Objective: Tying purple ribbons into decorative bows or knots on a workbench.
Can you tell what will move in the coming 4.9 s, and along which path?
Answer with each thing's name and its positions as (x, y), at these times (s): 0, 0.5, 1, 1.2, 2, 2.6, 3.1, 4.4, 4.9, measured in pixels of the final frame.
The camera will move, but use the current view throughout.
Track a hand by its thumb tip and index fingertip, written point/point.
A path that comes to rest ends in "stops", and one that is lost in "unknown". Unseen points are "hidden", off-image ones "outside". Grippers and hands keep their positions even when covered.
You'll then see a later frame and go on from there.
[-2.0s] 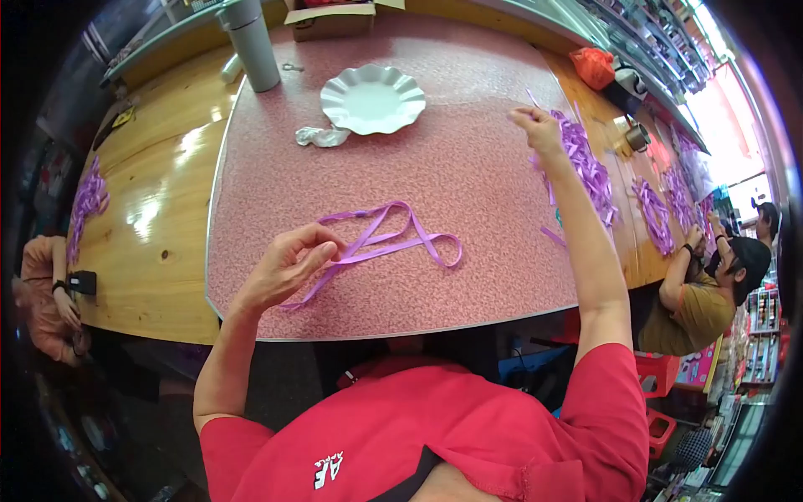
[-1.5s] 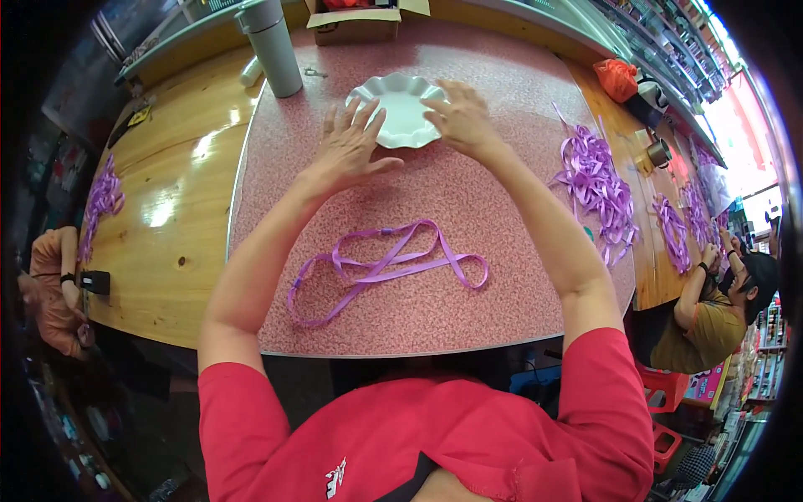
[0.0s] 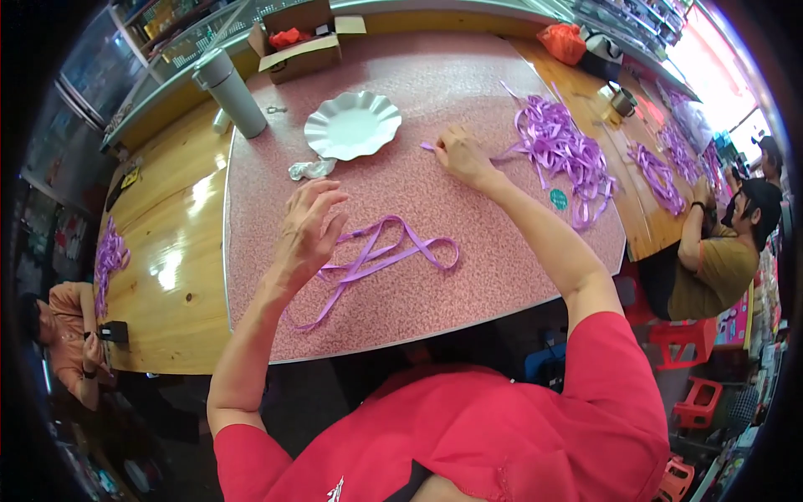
purple satin ribbon: (504, 157) (418, 180) (430, 198) (418, 205) (427, 199) (424, 215) (428, 211) (407, 222) (410, 232)
left hand: (342, 217)/(341, 197) (412, 190)/(412, 173) (408, 189)/(412, 204) (407, 189)/(409, 208) (420, 203)/(416, 194) (404, 224)/(407, 223) (421, 228)/(422, 221) (408, 239)/(402, 236) (389, 220)/(402, 216)
right hand: (438, 148)/(443, 143) (421, 177)/(425, 174) (423, 204)/(420, 192) (427, 207)/(424, 195) (437, 204)/(435, 193) (439, 213)/(433, 205) (435, 206)/(429, 221) (413, 220)/(409, 225) (417, 229)/(415, 220)

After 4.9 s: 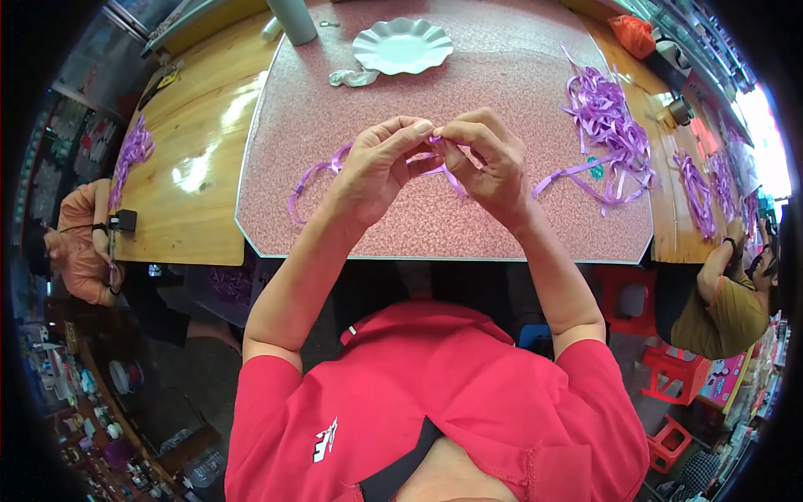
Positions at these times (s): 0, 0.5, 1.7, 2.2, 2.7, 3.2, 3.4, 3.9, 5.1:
purple satin ribbon: (434, 138) (431, 128) (444, 129) (446, 130) (444, 137) (451, 143) (457, 146) (484, 157) (460, 118)
left hand: (416, 125)/(430, 126) (428, 131)/(428, 124) (438, 134)/(436, 119) (436, 131)/(433, 116) (436, 144)/(430, 135) (446, 151)/(440, 141) (454, 153)/(447, 143) (476, 160)/(469, 157) (456, 120)/(456, 121)
right hand: (443, 142)/(443, 130) (444, 138)/(442, 129) (456, 121)/(447, 132) (457, 121)/(448, 135) (451, 139)/(445, 135) (458, 152)/(457, 143) (466, 152)/(465, 141) (490, 161)/(491, 151) (467, 123)/(465, 115)

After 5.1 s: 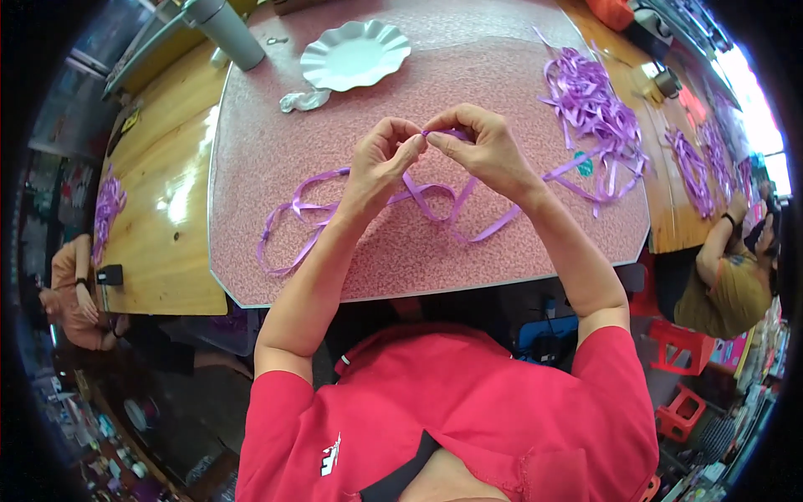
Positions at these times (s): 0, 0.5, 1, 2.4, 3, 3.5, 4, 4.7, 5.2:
purple satin ribbon: (425, 133) (448, 139) (447, 141) (450, 144) (449, 145) (448, 147) (445, 148) (429, 139) (432, 140)
left hand: (421, 136)/(422, 135) (418, 139)/(421, 140) (423, 142)/(424, 146) (426, 149)/(423, 142) (423, 148)/(420, 142) (420, 151)/(414, 147) (421, 151)/(418, 146) (406, 136)/(409, 135) (421, 141)/(420, 154)
right hand: (434, 138)/(431, 128) (432, 143)/(425, 132) (441, 143)/(436, 135) (438, 144)/(437, 137) (435, 147)/(436, 138) (434, 149)/(434, 141) (433, 151)/(431, 139) (437, 143)/(437, 136) (441, 141)/(444, 138)

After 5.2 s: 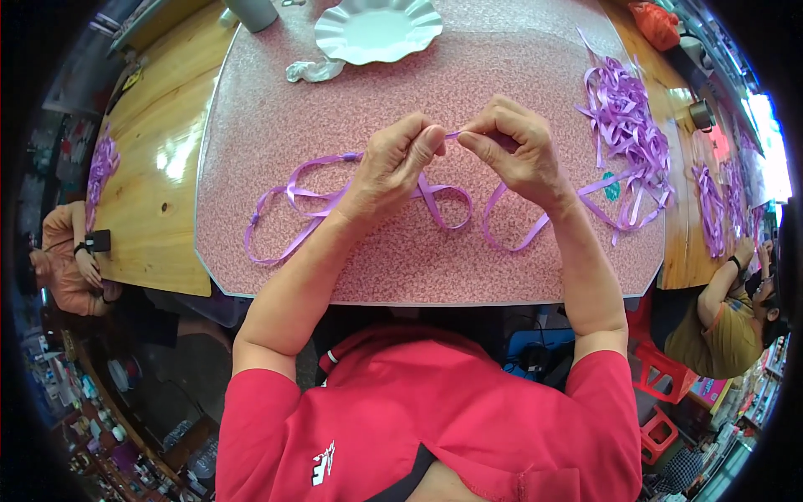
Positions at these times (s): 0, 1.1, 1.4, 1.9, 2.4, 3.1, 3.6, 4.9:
purple satin ribbon: (454, 134) (649, 132) (587, 154) (465, 138) (454, 172) (478, 111) (473, 132) (483, 177)
left hand: (442, 135)/(438, 148) (561, 145)/(567, 147) (470, 139)/(468, 150) (325, 154)/(326, 156) (297, 162)/(297, 164) (427, 101)/(429, 113) (453, 122)/(459, 120) (405, 147)/(418, 146)
right hand: (464, 138)/(468, 135) (755, 141)/(746, 111) (746, 201)/(742, 188) (687, 175)/(681, 167) (665, 152)/(663, 142) (447, 123)/(438, 92) (484, 142)/(481, 130) (454, 174)/(457, 167)

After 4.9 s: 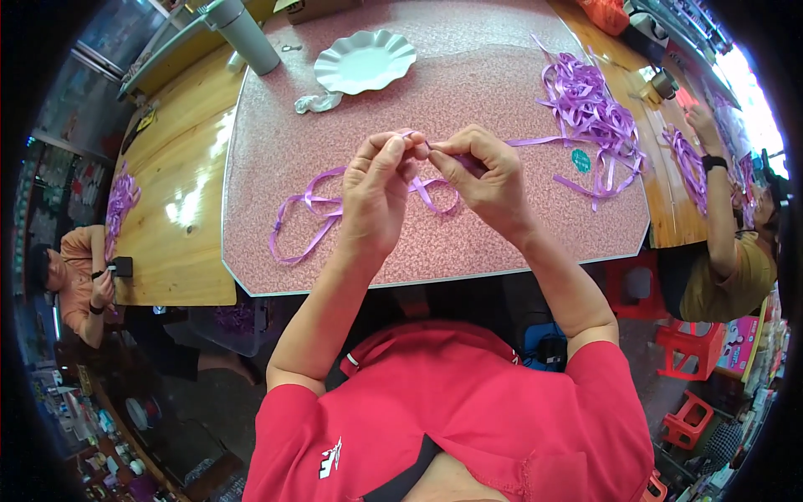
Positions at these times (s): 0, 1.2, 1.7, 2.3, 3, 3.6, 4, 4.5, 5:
purple satin ribbon: (458, 157) (482, 208) (451, 141) (440, 142) (455, 141) (485, 198) (485, 197) (442, 130) (437, 133)
left hand: (395, 142)/(405, 140) (440, 165)/(437, 160) (426, 135)/(433, 142) (437, 146)/(435, 139) (439, 146)/(433, 143) (442, 144)/(442, 131) (440, 144)/(442, 134) (439, 143)/(433, 136) (432, 136)/(431, 133)
right hand: (436, 159)/(438, 154) (448, 142)/(451, 157) (449, 142)/(450, 135) (450, 149)/(450, 141) (450, 137)/(451, 134) (457, 134)/(455, 141) (458, 132)/(453, 143) (450, 136)/(447, 137) (446, 135)/(444, 132)

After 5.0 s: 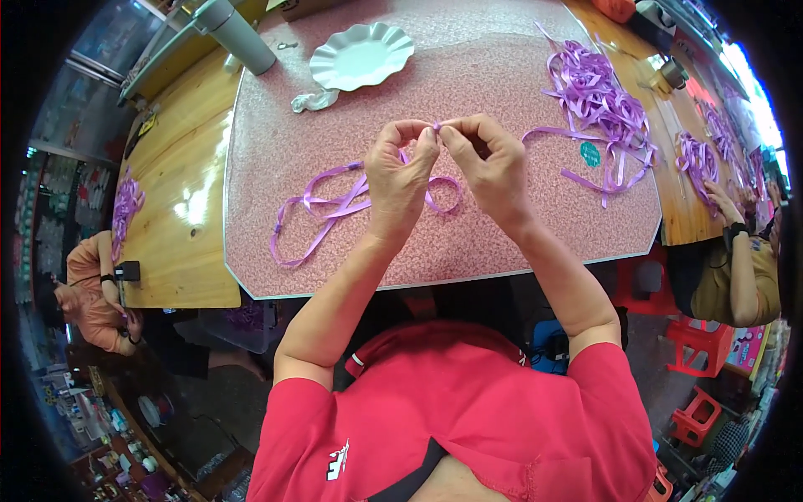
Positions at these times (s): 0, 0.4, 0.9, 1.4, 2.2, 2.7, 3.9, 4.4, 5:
purple satin ribbon: (437, 128) (440, 125) (444, 125) (448, 124) (475, 193) (469, 135) (490, 143) (456, 139) (453, 142)
left hand: (432, 132)/(430, 128) (435, 134)/(431, 132) (442, 133)/(433, 136) (445, 133)/(436, 134) (446, 132)/(442, 122) (448, 141)/(441, 137) (451, 146)/(444, 141) (443, 145)/(437, 139) (442, 148)/(435, 142)
right hand: (445, 131)/(443, 128) (451, 132)/(447, 125) (456, 121)/(447, 129) (458, 119)/(450, 130) (462, 119)/(454, 127) (455, 142)/(456, 133) (463, 143)/(463, 137) (461, 142)/(460, 141) (457, 147)/(453, 141)

